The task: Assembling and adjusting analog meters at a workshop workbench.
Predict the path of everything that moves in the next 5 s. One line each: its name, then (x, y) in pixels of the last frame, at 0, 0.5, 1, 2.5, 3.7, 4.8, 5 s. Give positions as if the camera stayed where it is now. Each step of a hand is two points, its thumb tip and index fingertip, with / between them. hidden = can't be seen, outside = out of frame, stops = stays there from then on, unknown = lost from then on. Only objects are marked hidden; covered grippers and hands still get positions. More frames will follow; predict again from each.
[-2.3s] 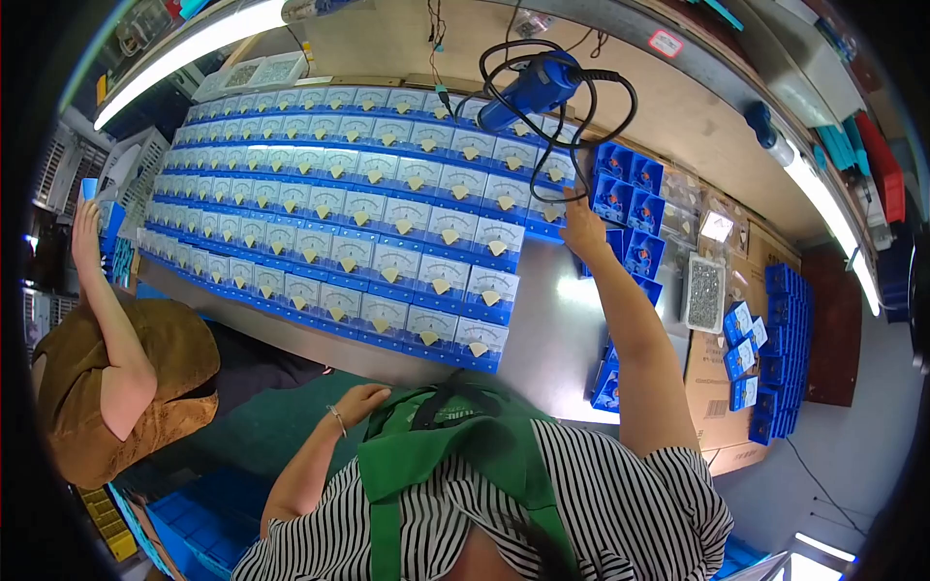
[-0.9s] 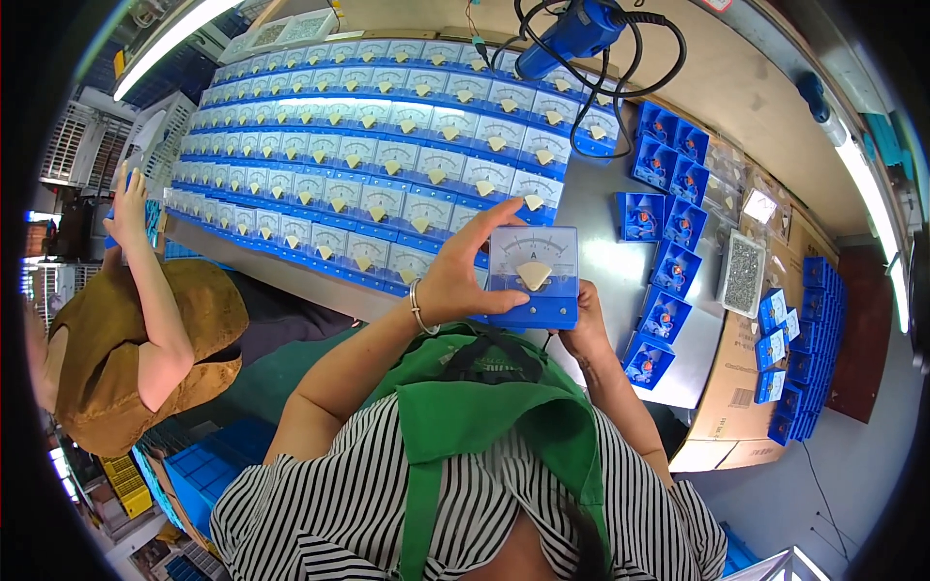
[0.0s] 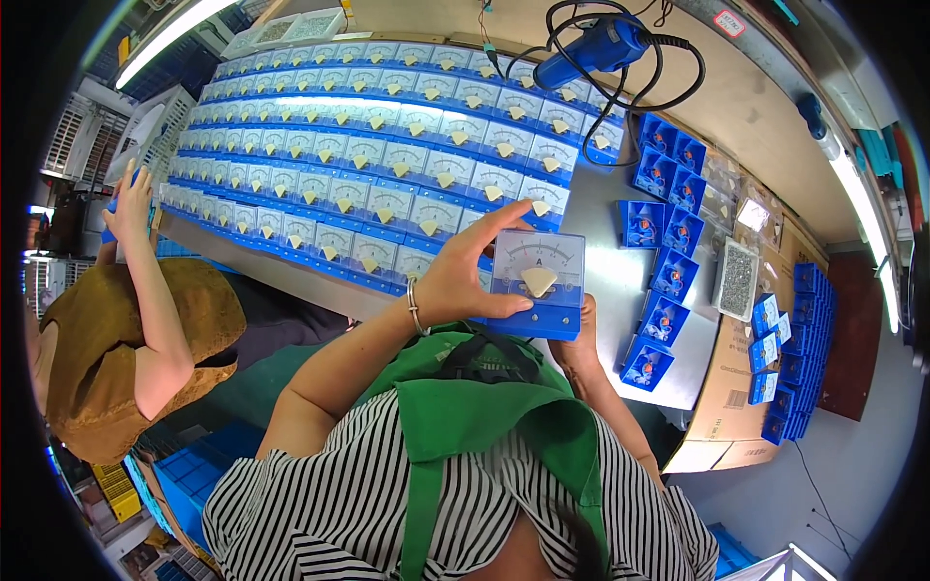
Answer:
blue analog ammeter: (524, 270) (516, 264) (522, 271) (524, 282) (527, 282) (631, 275) (634, 255)
red-handled screwdriver: hidden (627, 284) (586, 285) (579, 314) (582, 315) (627, 293) (615, 266)
right hand: (536, 305)/(536, 291) (605, 287)/(619, 252) (578, 291)/(603, 259) (559, 318)/(574, 281) (565, 323)/(586, 304) (611, 282)/(617, 294) (605, 264)/(614, 268)

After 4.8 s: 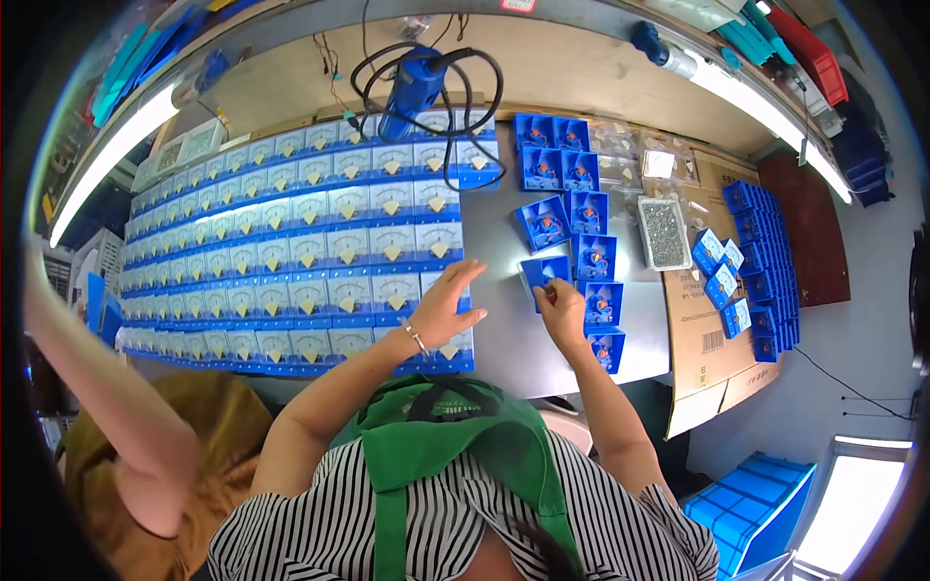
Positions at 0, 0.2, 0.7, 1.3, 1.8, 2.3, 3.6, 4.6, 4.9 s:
blue analog ammeter: (546, 277) (549, 255) stops
blue analog ammeter: (478, 160) (478, 160) (479, 166) (483, 303) (465, 343) hidden (424, 325) (364, 364) (368, 361)
red-handled screwdriver: (552, 295) (537, 271) (529, 304) (502, 362) hidden hidden (503, 334) (425, 313) (430, 312)
left hand: (479, 315)/(483, 267) (460, 278)/(463, 248) (467, 179)/(475, 144) (473, 334)/(474, 254) (460, 364)/(457, 273) unknown
right hand: (533, 291)/(543, 300) (526, 273)/(536, 274) (519, 298)/(520, 285) (494, 327)/(488, 320) (484, 344)/(475, 325) (482, 345)/(471, 324) (525, 295)/(502, 278) (395, 267)/(396, 275) (399, 266)/(397, 272)

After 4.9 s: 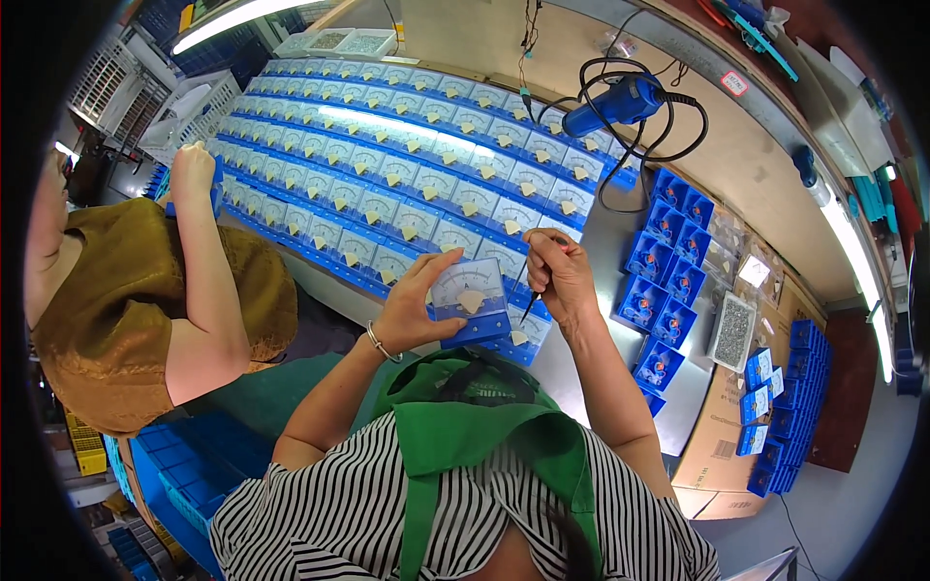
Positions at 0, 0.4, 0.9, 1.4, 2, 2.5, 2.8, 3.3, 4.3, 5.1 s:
blue analog ammeter: (472, 299) (479, 297) (504, 297) (529, 296) (527, 304) (523, 301) (520, 304) (517, 304) (548, 307) (554, 322)
red-handled screwdriver: (538, 289) (546, 285) (546, 290) (589, 292) (572, 313) (534, 353) (542, 345) (560, 319) (595, 333) hidden
right hand: (533, 235)/(527, 241) (549, 233)/(539, 241) (543, 241)/(535, 240) (588, 293)/(600, 262) (554, 331)/(561, 293) (535, 371)/(519, 344) (534, 360)/(535, 328) (549, 330)/(559, 304) (572, 338)/(569, 328) (549, 342)/(552, 331)

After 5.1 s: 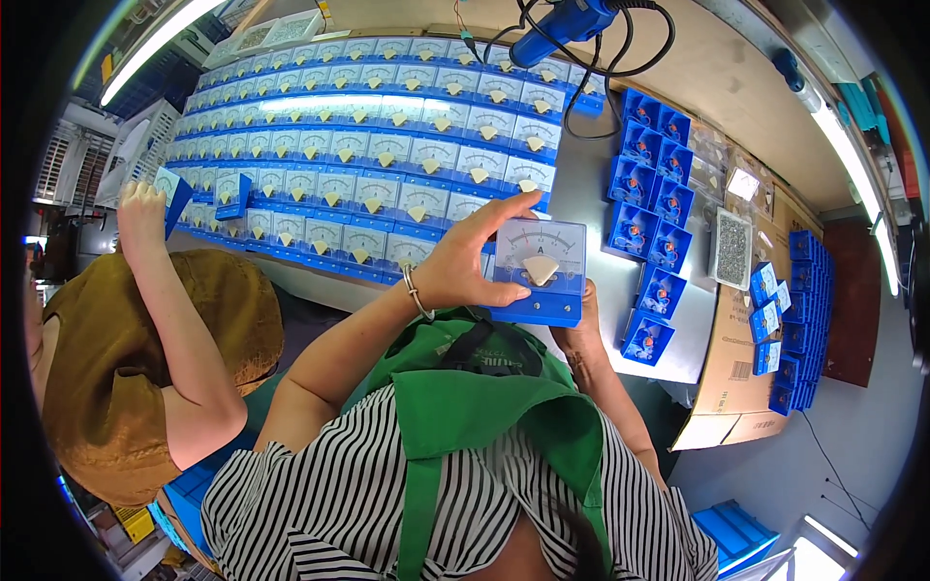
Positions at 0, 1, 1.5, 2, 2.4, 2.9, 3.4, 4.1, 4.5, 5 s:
blue analog ammeter: (539, 270) (542, 262) (550, 264) (552, 267) (586, 271) (628, 275) stops
blue analog ammeter: (587, 94) (587, 94) (587, 94) (587, 94) (587, 94) (587, 94) (599, 123) (556, 269) (538, 276) (534, 266)
left hand: (522, 298)/(535, 196) (522, 288)/(539, 194) (528, 289)/(545, 197) (530, 290)/(545, 199) (539, 275)/(562, 221) (553, 130)/(569, 107) (585, 133)/(590, 98) (534, 289)/(557, 201) (516, 297)/(540, 203) (514, 290)/(535, 200)
right hand: (541, 290)/(541, 277) (540, 285)/(539, 273) (548, 289)/(545, 276) (550, 290)/(543, 276) (591, 277)/(589, 287) (606, 294)/(612, 282) (592, 293)/(597, 281) (548, 289)/(545, 277) (535, 299)/(535, 284) (545, 292)/(540, 276)

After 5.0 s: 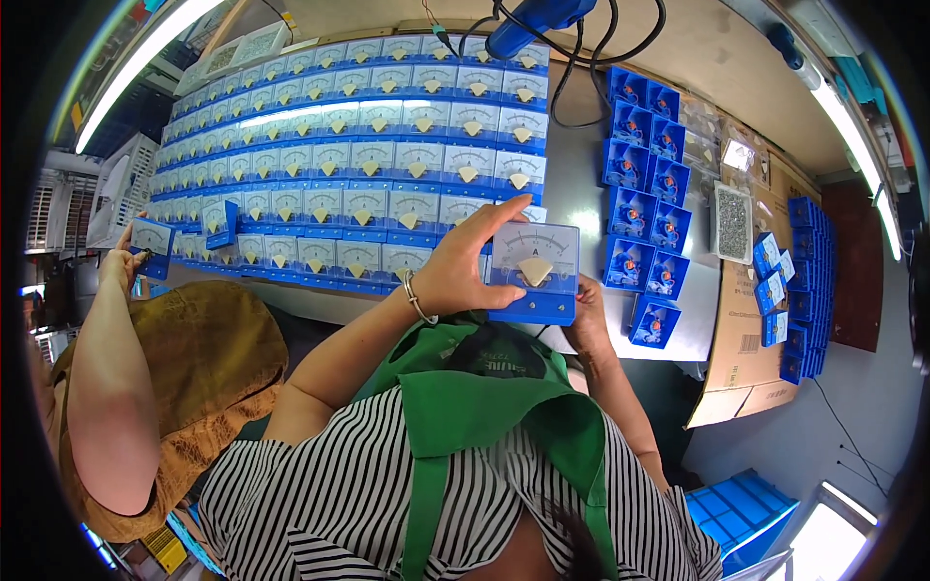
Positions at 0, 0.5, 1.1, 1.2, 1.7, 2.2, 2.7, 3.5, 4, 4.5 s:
blue analog ammeter: (533, 272) (538, 276) (544, 289) (545, 289) (546, 280) (536, 268) (534, 270) (523, 274) (518, 270) (514, 268)
red-handled screwdriver: hidden hidden hidden hidden hidden (654, 267) (600, 280) (564, 300) (577, 285) (557, 296)
left hand: (515, 296)/(528, 201) (519, 298)/(530, 201) (524, 310)/(537, 213) (526, 311)/(538, 214) (525, 302)/(539, 206) (520, 287)/(530, 201) (521, 287)/(529, 205) (512, 292)/(520, 211) (508, 288)/(513, 206) (505, 288)/(508, 205)
right hand: (547, 291)/(541, 275) (543, 296)/(538, 280) (542, 303)/(538, 286) (542, 305)/(538, 286) (544, 299)/(541, 283) (638, 264)/(643, 240) (592, 286)/(613, 256) (551, 309)/(568, 282) (566, 290)/(587, 260) (549, 312)/(548, 279)

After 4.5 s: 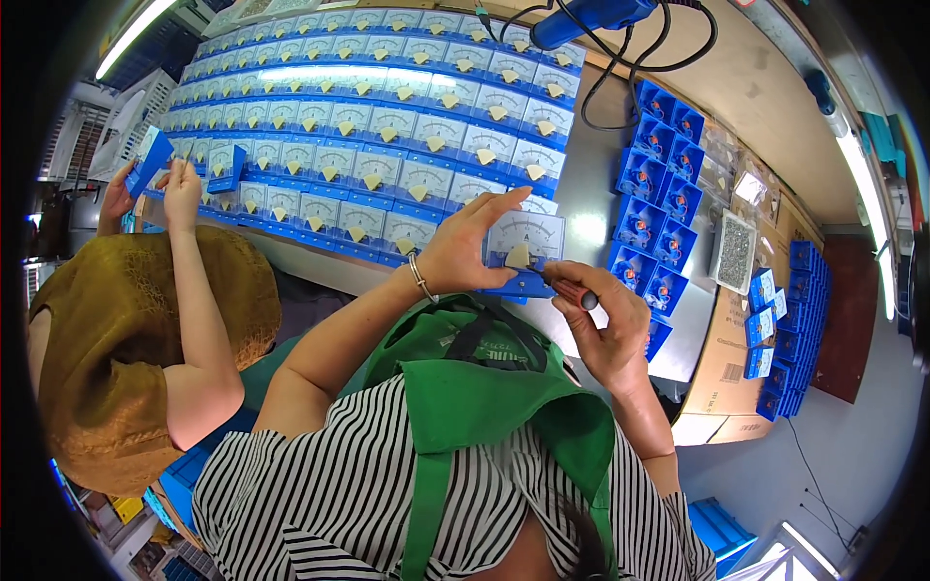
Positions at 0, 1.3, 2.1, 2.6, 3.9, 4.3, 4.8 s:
blue analog ammeter: (523, 254) (524, 258) (605, 314) (593, 322) stops
blue analog ammeter: hidden hidden (510, 273) (523, 248) (468, 239) (459, 240) (461, 245)
red-handled screwdriver: (565, 288) (583, 277) (591, 327) (625, 233) (505, 209) (516, 193) (499, 214)
left hand: (508, 274)/(526, 191) (508, 276)/(523, 197) (491, 287)/(518, 245) (508, 263)/(527, 189) (458, 263)/(465, 162) (450, 261)/(449, 162) (451, 264)/(451, 162)
right hand: (554, 302)/(559, 268) (579, 281)/(595, 263) (582, 326)/(589, 325) (653, 223)/(648, 200) (530, 189)/(507, 153) (529, 185)/(519, 152) (510, 211)/(491, 161)

